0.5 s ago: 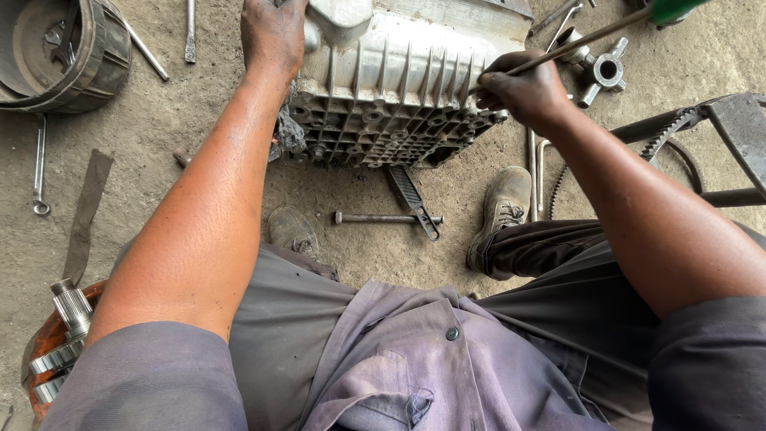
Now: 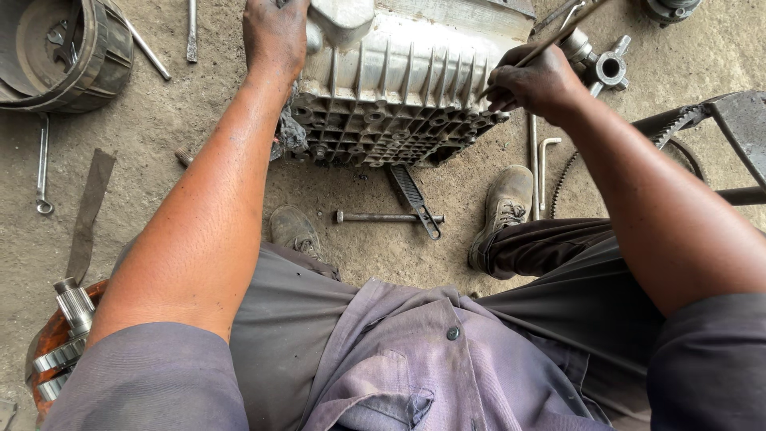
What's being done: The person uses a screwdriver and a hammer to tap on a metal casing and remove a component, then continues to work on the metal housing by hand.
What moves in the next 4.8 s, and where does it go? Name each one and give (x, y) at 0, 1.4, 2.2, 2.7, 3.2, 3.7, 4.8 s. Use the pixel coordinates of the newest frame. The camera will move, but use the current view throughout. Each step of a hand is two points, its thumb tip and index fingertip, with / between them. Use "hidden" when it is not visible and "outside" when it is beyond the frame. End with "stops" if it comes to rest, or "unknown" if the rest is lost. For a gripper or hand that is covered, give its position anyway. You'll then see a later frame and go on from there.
long green-handled screwdriver: (565, 29) (554, 23) (577, 35) (572, 23) (579, 27) (574, 27) (585, 35)
left hand: outside outside outside outside/(296, 5) outside/(297, 14) outside outside/(296, 6)

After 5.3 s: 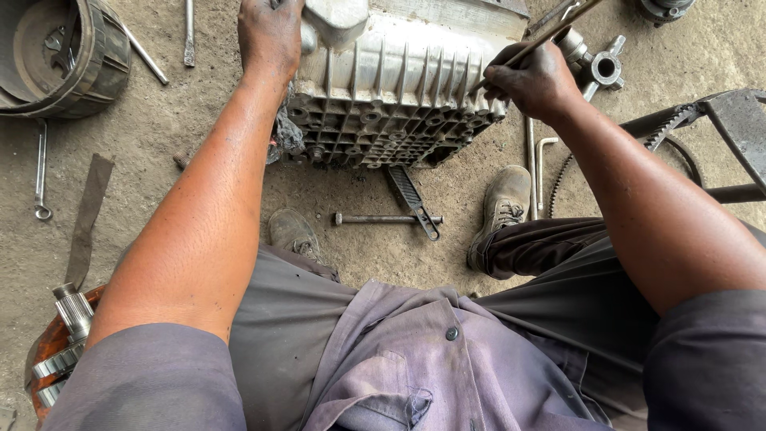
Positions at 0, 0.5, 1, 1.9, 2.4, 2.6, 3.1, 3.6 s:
long green-handled screwdriver: (560, 26) (555, 24) (568, 27) (546, 26) (548, 31) (543, 29) (536, 34) (525, 23)
left hand: outside outside outside/(294, 8) outside/(295, 13) outside/(293, 15) outside/(286, 0) outside/(297, 19) outside/(295, 16)
right hand: (490, 70)/(489, 73) (484, 80)/(481, 80) (483, 81)/(480, 80) (484, 83)/(481, 83) (479, 86)/(473, 85) (483, 89)/(478, 90) (476, 89)/(471, 86) (480, 80)/(478, 82)

